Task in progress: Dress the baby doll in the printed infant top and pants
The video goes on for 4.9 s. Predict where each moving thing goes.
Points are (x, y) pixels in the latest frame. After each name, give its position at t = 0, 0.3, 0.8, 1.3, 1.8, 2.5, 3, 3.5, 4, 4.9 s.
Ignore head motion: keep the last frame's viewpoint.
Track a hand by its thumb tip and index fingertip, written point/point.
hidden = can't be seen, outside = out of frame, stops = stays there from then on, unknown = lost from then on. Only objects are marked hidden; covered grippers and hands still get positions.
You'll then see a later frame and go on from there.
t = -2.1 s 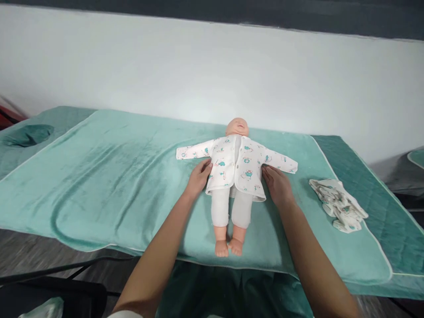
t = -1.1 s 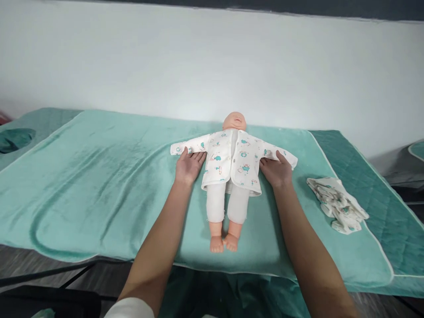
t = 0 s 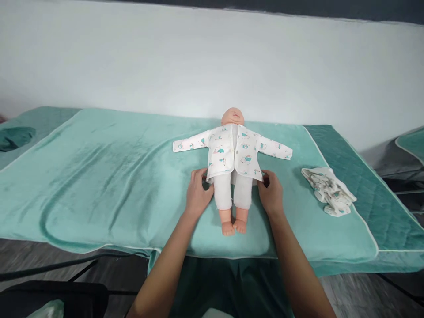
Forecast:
printed infant pants: (330, 190) (330, 190) (330, 190) (330, 190) (335, 185) (271, 218) (203, 239) hidden hidden hidden
left hand: (212, 183)/(210, 170) (213, 174)/(217, 164) (195, 156)/(195, 159) (202, 165)/(199, 157) (205, 167)/(208, 162) (249, 208)/(249, 179) (183, 184)/(178, 182) (211, 283)/(201, 267) unknown
right hand: (258, 179)/(260, 171) (254, 177)/(250, 167) (263, 161)/(265, 159) (270, 182)/(277, 173) (321, 191)/(329, 179) (282, 175)/(290, 185) (228, 203)/(251, 195) unknown

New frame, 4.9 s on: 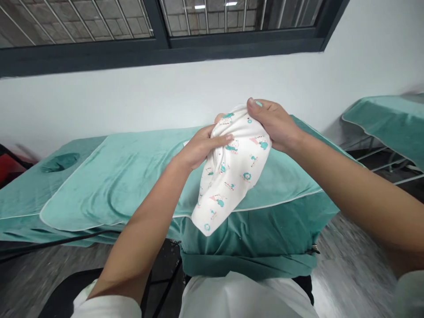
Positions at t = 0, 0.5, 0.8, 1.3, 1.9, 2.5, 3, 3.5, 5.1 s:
printed infant pants: (232, 163) (230, 157) (224, 153) (226, 152) (232, 153) (234, 181) (234, 178) (239, 173) (241, 155)
left hand: (235, 137)/(234, 132) (240, 152)/(240, 147) (230, 139)/(231, 137) (223, 138)/(232, 138) (233, 145)/(234, 143) (235, 170)/(237, 172) (243, 167)/(244, 167) (246, 163)/(246, 163) (242, 145)/(239, 139)
right hand: (242, 103)/(241, 123) (238, 108)/(233, 124) (227, 145)/(230, 145) (231, 128)/(223, 136) (243, 124)/(234, 128) (240, 172)/(238, 170) (247, 168)/(247, 168) (249, 162)/(249, 163) (249, 149)/(247, 149)

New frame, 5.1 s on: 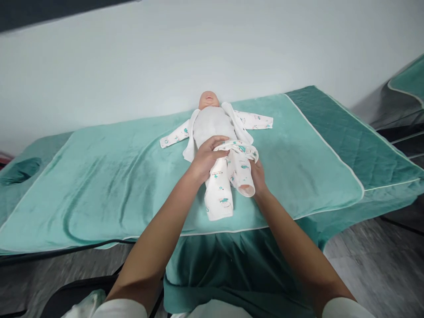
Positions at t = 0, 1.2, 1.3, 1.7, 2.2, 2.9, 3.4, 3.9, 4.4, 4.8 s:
printed infant pants: (229, 173) (220, 172) (220, 170) (219, 171) (220, 169) (223, 166) (226, 171) (230, 187) (228, 194) (229, 193)
left hand: (230, 153)/(229, 140) (203, 145)/(202, 138) (211, 149)/(207, 139) (202, 147)/(200, 148) (215, 155)/(214, 150) (215, 155)/(215, 152) (214, 163)/(213, 155) (221, 191)/(221, 182) (212, 204)/(213, 202) (212, 200)/(214, 197)
right hand: (245, 155)/(242, 152) (206, 150)/(209, 149) (207, 142)/(214, 143) (207, 149)/(213, 146) (210, 139)/(214, 143) (208, 143)/(208, 143) (215, 156)/(215, 153) (221, 165)/(217, 169) (220, 172)/(218, 173) (219, 172)/(218, 173)

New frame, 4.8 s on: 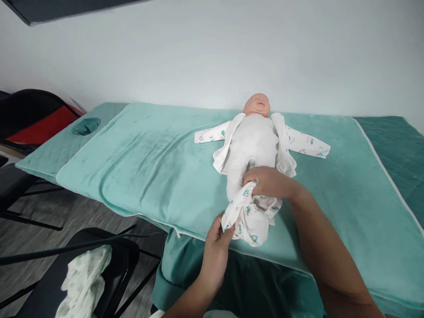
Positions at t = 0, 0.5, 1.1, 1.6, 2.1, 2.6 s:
printed infant pants: (249, 215) (247, 209) (244, 190) (252, 185) (249, 189) (249, 189)
left hand: (234, 222)/(235, 217) (226, 201)/(226, 203) (225, 162)/(226, 160) (226, 167)/(230, 159) (213, 158)/(214, 150) (227, 138)/(225, 136)
right hand: (249, 191)/(246, 191) (248, 192)/(253, 192) (246, 183)/(247, 182) (272, 150)/(266, 157) (290, 142)/(290, 143) (281, 150)/(285, 148)

